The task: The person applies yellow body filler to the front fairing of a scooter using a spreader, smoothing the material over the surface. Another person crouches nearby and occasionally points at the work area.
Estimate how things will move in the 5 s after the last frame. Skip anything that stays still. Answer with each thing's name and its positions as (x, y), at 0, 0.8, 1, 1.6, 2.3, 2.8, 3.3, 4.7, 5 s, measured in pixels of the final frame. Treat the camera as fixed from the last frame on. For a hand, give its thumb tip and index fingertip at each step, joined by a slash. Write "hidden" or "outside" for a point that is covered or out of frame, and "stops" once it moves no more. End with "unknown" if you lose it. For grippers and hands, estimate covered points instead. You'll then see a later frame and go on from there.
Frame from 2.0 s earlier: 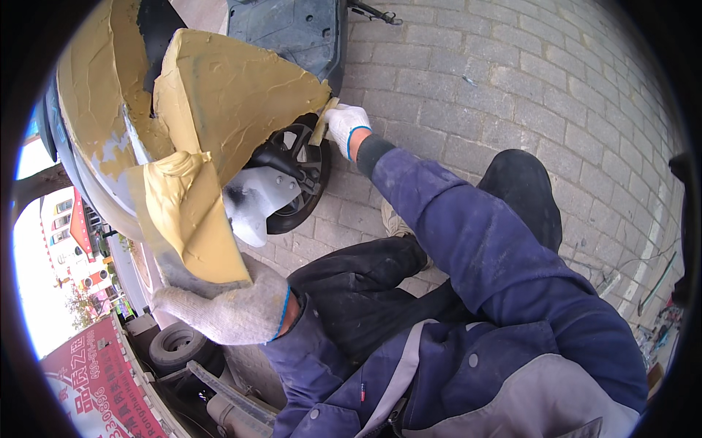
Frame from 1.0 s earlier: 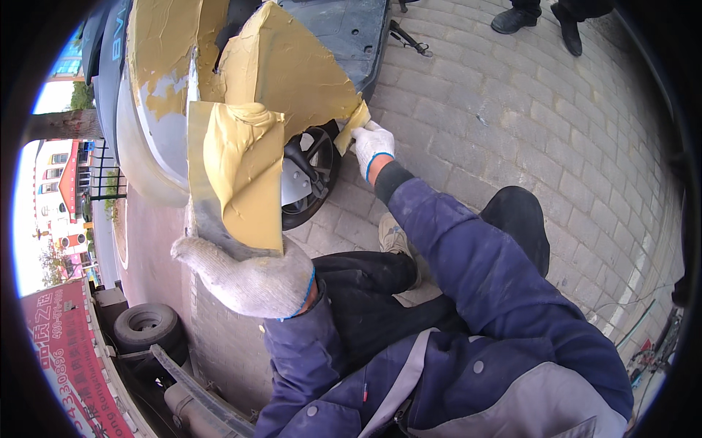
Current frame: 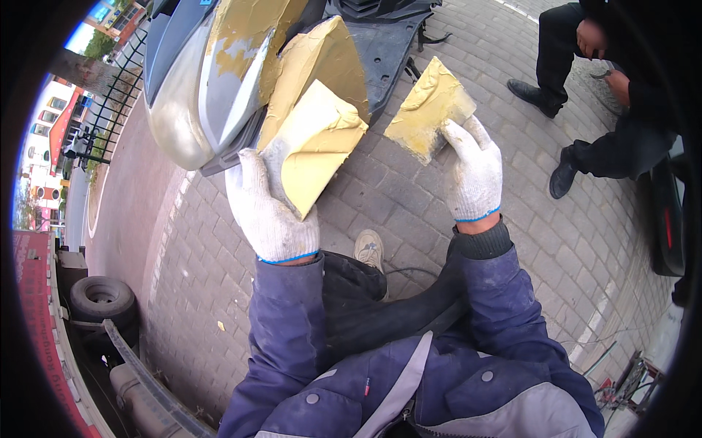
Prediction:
large metal plate with yellow filler: (311, 148) (363, 148) (362, 152) (239, 170) (234, 172) (222, 176) (217, 181) (233, 173) (232, 177)
small filler spreader: (430, 109) (451, 138) (396, 173) (365, 155) (340, 131) (296, 134) (345, 181) (364, 144) (369, 143)
left hand: (239, 155)/(262, 131) (295, 146)/(333, 133) (300, 154)/(334, 139) (192, 208)/(207, 172) (182, 217)/(206, 176) (186, 216)/(189, 191) (174, 227)/(183, 198) (178, 219)/(193, 175) (176, 220)/(193, 179)
right hand: (447, 125)/(439, 103) (463, 168)/(453, 139) (418, 200)/(394, 179) (374, 148)/(368, 136) (336, 127)/(343, 110) (271, 147)/(299, 119) (354, 169)/(345, 163) (366, 140)/(356, 140) (370, 139)/(364, 139)

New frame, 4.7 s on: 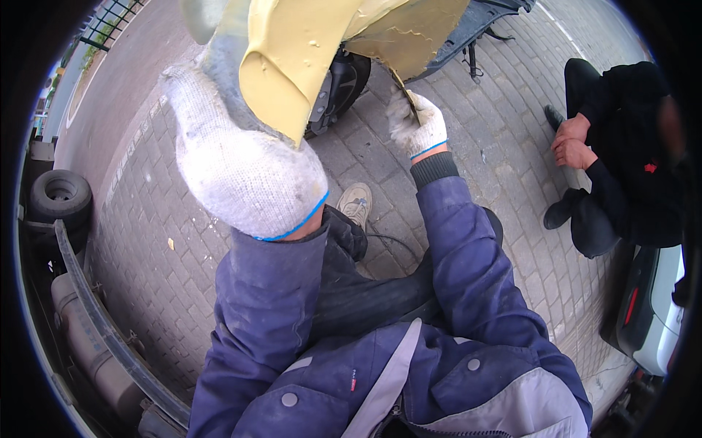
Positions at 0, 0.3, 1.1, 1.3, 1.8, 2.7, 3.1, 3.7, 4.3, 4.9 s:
large metal plate with yellow filler: (280, 49) (273, 54) (277, 61) (276, 61) (281, 58) (423, 107) (406, 85) (301, 59) (304, 52) (301, 52)
small filler spreader: (405, 95) (405, 97) (381, 95) (379, 89) (361, 80) (499, 93) (513, 114) (419, 136) (386, 95) (406, 78)
left hand: (170, 86)/(217, 36) (167, 87)/(213, 43) (179, 99)/(204, 51) (193, 89)/(204, 50) (182, 82)/(208, 46) (347, 68)/(378, 61) (320, 59)/(344, 41) (210, 81)/(251, 46) (202, 74)/(260, 38) (200, 73)/(253, 40)
right hand: (409, 92)/(398, 88) (408, 93)/(402, 91) (391, 91)/(389, 79) (389, 86)/(387, 73) (375, 78)/(370, 62) (497, 139)/(516, 98) (520, 153)/(524, 122) (430, 142)/(429, 119) (396, 90)/(400, 78) (422, 83)/(428, 60)

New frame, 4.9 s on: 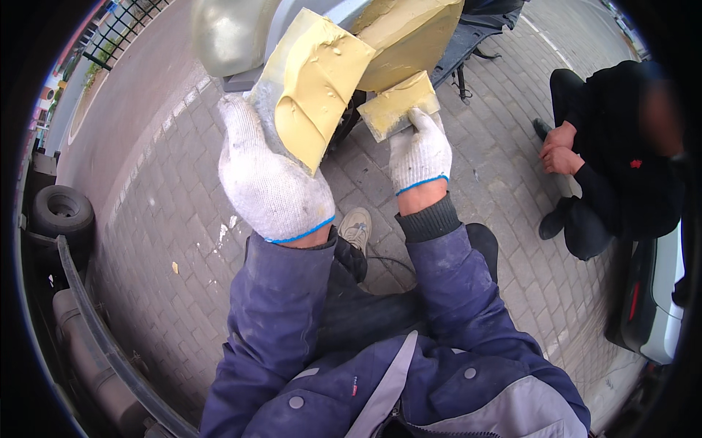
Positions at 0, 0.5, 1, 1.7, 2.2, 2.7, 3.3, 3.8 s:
large metal plate with yellow filler: (308, 90) (311, 93) (302, 92) (285, 93) (359, 117) (393, 122) (307, 95) (273, 88)
small filler spreader: (399, 106) (382, 135) (371, 118) (335, 115) (459, 123) (462, 144) (397, 177) (363, 135)
left hand: (221, 106)/(265, 77) (226, 108)/(256, 78) (226, 107)/(253, 77) (223, 128)/(229, 94) (277, 103)/(300, 79) (312, 106)/(328, 81) (226, 117)/(264, 86) (200, 123)/(220, 89)
right hand: (413, 110)/(418, 89) (394, 129)/(386, 122) (387, 113)/(382, 99) (353, 111)/(343, 92) (472, 141)/(468, 119) (483, 165)/(476, 140) (425, 190)/(414, 170) (384, 123)/(371, 108)

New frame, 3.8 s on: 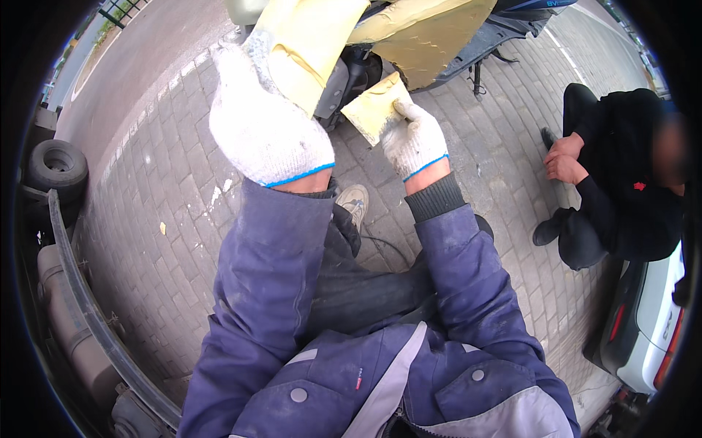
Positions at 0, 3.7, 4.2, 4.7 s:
small filler spreader: (376, 108) (395, 81) (391, 75) (376, 78)
right hand: (400, 100)/(389, 84) (403, 82)/(393, 68) (386, 86)/(383, 67) (358, 98)/(355, 70)

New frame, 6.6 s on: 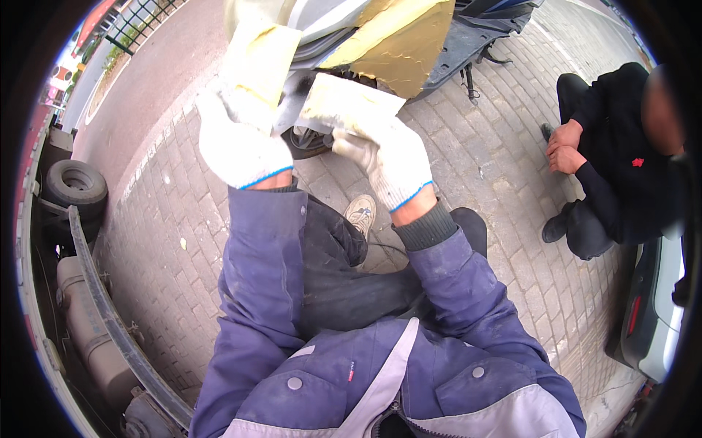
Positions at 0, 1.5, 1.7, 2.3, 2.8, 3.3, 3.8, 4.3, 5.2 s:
large metal plate with yellow filler: (259, 74) (269, 103) (260, 107) (240, 113) (238, 117) (243, 113) (244, 122) (269, 130) (270, 131)
small filler spreader: (349, 109) (397, 143) (383, 128) (351, 103) (378, 103) (393, 120) (391, 99) (366, 120) (282, 129)
left hand: (198, 98)/(220, 75) (229, 88)/(257, 85) (222, 87)/(250, 83) (208, 84)/(241, 83) (207, 85)/(237, 88) (211, 85)/(246, 83) (206, 97)/(237, 98) (231, 108)/(264, 105) (227, 117)/(261, 118)
right hand: (368, 120)/(357, 105) (413, 138)/(414, 135) (403, 123)/(405, 120) (373, 100)/(372, 89) (398, 102)/(394, 91) (410, 117)/(409, 113) (400, 88)/(406, 88) (379, 107)/(390, 100) (282, 147)/(283, 118)

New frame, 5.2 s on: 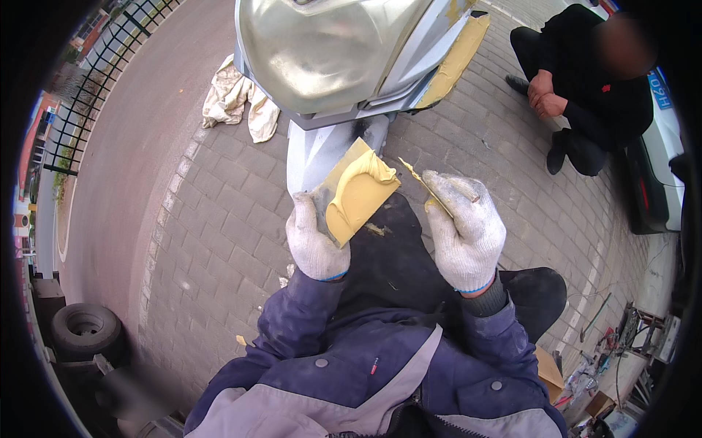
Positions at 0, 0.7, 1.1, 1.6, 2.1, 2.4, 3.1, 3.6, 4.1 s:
large metal plate with yellow filler: (355, 191) (297, 186) (286, 197) (279, 197) (280, 195) (291, 195) (281, 194) stops
small filler spreader: (426, 186) (451, 126) (432, 119) (398, 128) (413, 137) (443, 125) (435, 134) (417, 122) (374, 137)
left hand: (294, 193)/(329, 179) (247, 195)/(271, 172) (236, 205)/(260, 183) (232, 206)/(256, 185) (232, 204)/(257, 184) (241, 201)/(268, 181) (239, 199)/(254, 179) (235, 197)/(253, 180) (233, 195)/(252, 178)
right hand: (428, 204)/(429, 176) (448, 137)/(457, 121) (416, 127)/(439, 109) (380, 141)/(409, 118) (405, 153)/(424, 127) (444, 144)/(451, 112) (432, 146)/(448, 128) (419, 133)/(425, 119) (383, 153)/(388, 137)

